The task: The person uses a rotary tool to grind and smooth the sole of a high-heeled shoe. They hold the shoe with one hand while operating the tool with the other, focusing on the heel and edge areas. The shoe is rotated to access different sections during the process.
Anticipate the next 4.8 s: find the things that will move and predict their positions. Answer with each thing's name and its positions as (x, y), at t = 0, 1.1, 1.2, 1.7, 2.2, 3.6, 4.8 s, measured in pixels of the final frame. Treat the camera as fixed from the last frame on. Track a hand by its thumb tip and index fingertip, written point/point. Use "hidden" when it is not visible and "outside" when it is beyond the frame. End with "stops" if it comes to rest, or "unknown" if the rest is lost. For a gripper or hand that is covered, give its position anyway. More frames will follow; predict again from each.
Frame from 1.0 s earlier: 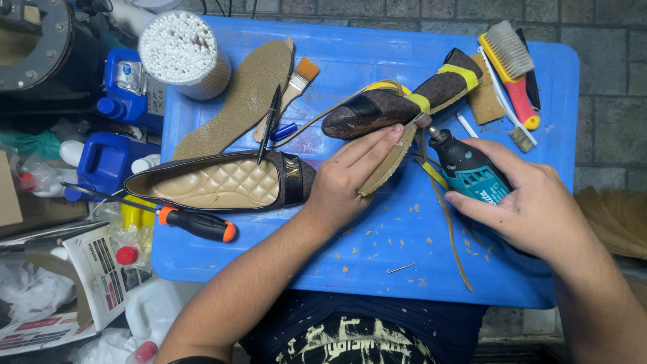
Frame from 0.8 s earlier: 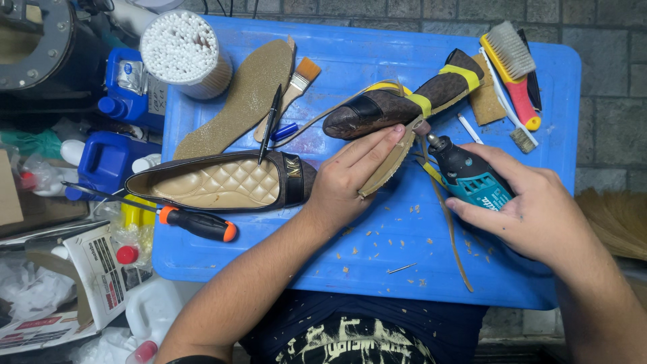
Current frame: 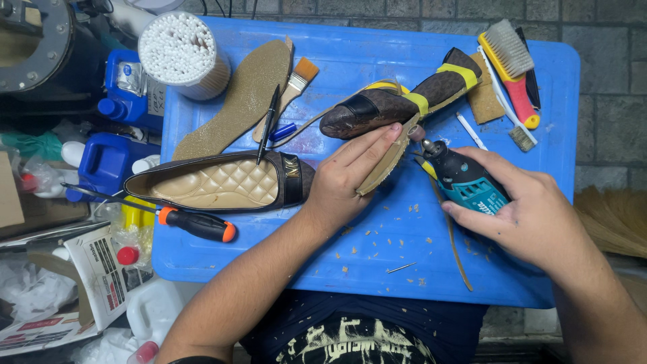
teal and black rotary tool: (467, 185) (466, 187) (463, 190) (461, 190) (460, 196) (450, 205) (440, 211)
right hand: (450, 211)/(458, 150) (449, 217)/(456, 155) (445, 217)/(457, 160) (444, 217)/(452, 154) (441, 224)/(453, 167) (434, 231)/(438, 171) (427, 238)/(431, 179)

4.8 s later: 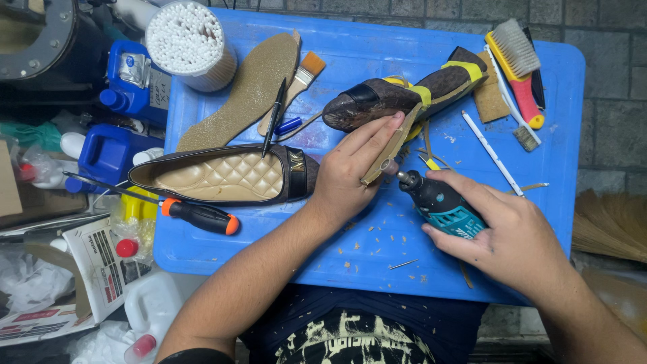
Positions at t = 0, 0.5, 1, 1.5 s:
dark brown shoe with yellow tape: (404, 98) (404, 98) (399, 97) (378, 62)
teal and black rotary tool: (445, 208) (443, 208) (465, 207) (517, 178)
left hand: (397, 163)/(400, 115) (398, 162)/(400, 114) (388, 142)/(391, 102) (389, 108)/(413, 47)
right hand: (431, 235)/(436, 176) (428, 234)/(434, 174) (446, 235)/(454, 173) (484, 208)/(513, 135)

